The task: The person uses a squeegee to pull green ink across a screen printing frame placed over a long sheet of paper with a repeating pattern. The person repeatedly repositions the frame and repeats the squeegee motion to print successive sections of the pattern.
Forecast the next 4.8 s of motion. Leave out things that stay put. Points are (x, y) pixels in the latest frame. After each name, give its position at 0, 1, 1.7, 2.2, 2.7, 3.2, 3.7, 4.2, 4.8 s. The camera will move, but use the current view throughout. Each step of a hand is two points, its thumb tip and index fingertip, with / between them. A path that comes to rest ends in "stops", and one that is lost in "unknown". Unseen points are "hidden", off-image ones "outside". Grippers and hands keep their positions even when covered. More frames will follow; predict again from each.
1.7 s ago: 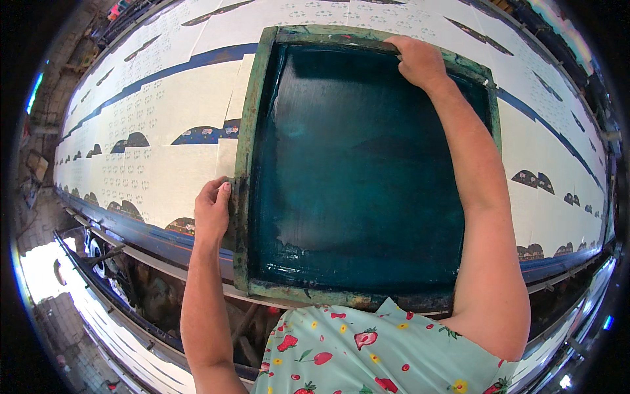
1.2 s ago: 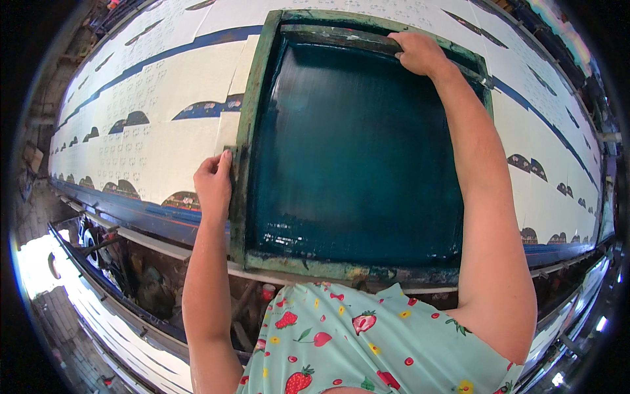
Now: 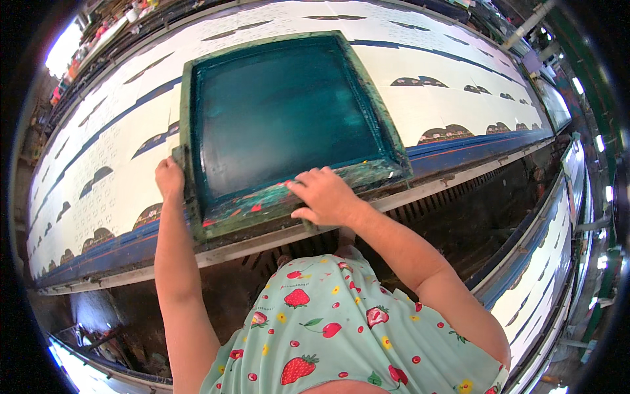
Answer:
green screen printing frame: (285, 126) (292, 117) (308, 113) (413, 91) (467, 90) (477, 94) (476, 95) (456, 106) (459, 105)
paint-stained squeegee: (303, 192) (312, 201) (312, 201) (312, 201) (312, 201) (312, 201) (312, 201) (493, 146) (489, 142)
left hand: (168, 156)/(171, 161) (157, 170)/(162, 186) (150, 163)/(163, 183) (227, 80)/(252, 107) (379, 75)/(381, 96) (414, 94)/(410, 109) (419, 96)/(416, 110) (416, 105)/(411, 118) (409, 84)/(398, 81)
right hand: (296, 213)/(294, 187) (395, 124)/(390, 112) (423, 94)/(399, 88) (485, 87)/(464, 81) (506, 100)/(493, 96) (515, 109)/(503, 104) (511, 114)/(505, 106) (503, 152)/(499, 144) (498, 143)/(492, 138)

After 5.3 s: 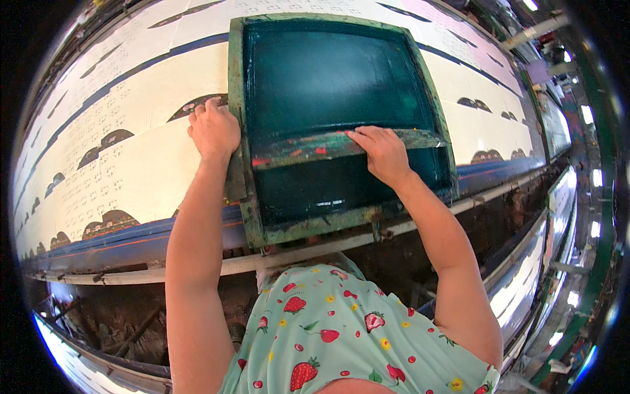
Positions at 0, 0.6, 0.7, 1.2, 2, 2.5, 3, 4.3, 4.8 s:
green screen printing frame: (340, 116) (334, 110) (332, 110) (331, 112) (339, 119) (343, 121) (312, 116) (389, 115) (479, 108)
paint-stained squeegee: (351, 144) (324, 35) (323, 30) (323, 33) (356, 179) (357, 194) (354, 200) stops
left hand: (222, 109)/(214, 101) (213, 120)/(201, 112) (212, 122)/(200, 114) (212, 121)/(201, 114) (217, 106)/(207, 102) (212, 106)/(202, 102) (182, 141)/(175, 153) (180, 132)/(194, 160) (368, 74)/(366, 97)
right hand: (368, 146)/(352, 133) (335, 37)/(322, 29) (336, 32)/(323, 23) (339, 31)/(329, 23) (377, 184)/(364, 177) (365, 221)/(366, 198) (441, 159)/(444, 141) (486, 134)/(471, 116) (518, 127)/(511, 114)

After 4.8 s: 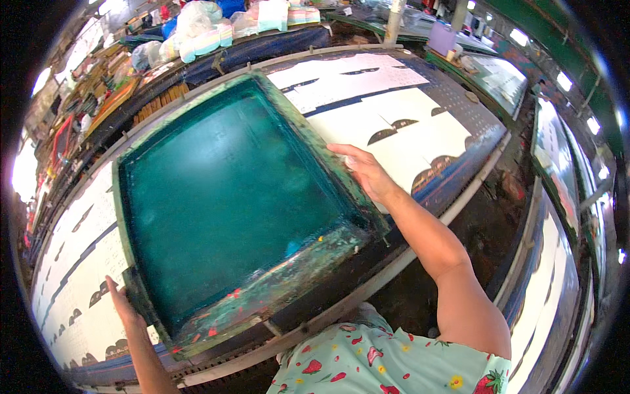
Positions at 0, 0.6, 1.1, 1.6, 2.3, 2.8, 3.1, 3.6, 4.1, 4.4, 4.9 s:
green screen printing frame: (236, 207) (342, 161) (362, 157) (354, 160) (350, 166) (354, 175) (354, 171) (349, 172) (347, 168) (345, 170) (350, 177)
paint-stained squeegee: (274, 288) (274, 288) (274, 288) (274, 288) (400, 210) (400, 220) (376, 188) (324, 122) (308, 107) (310, 111) (337, 136)
left hand: (107, 275)/(135, 279) (210, 245)/(239, 250) (243, 226)/(263, 232) (259, 218)/(274, 231) (284, 208)/(275, 222) (269, 198)/(260, 191) (267, 202)/(258, 194) (262, 212)/(252, 205) (263, 214)/(254, 206) (263, 215)/(255, 207) (257, 211)/(249, 203)
right hand: (344, 160)/(329, 148) (424, 138)/(411, 135) (440, 137)/(426, 136) (431, 155)/(426, 140) (409, 205)/(396, 203) (414, 213)/(398, 212) (387, 185)/(372, 182) (328, 124)/(316, 122) (316, 107)/(305, 104) (315, 111)/(306, 108) (340, 138)/(331, 135)

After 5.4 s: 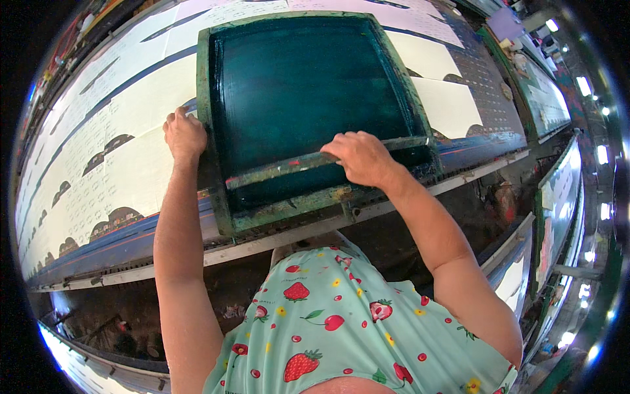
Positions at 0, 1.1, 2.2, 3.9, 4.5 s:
green screen printing frame: (313, 113) (289, 112) (351, 94) (487, 98) (477, 102)
paint-stained squeegee: (333, 157) (373, 170) (373, 170) (373, 170) (496, 146)
left hand: (190, 116)/(185, 108) (163, 150)/(163, 164) (158, 133)/(181, 154) (444, 97)/(442, 110) (440, 98)/(435, 113)
right hand: (342, 159)/(329, 153) (418, 131)/(421, 109) (456, 106)/(441, 91) (521, 121)/(512, 113) (506, 151)/(503, 142)

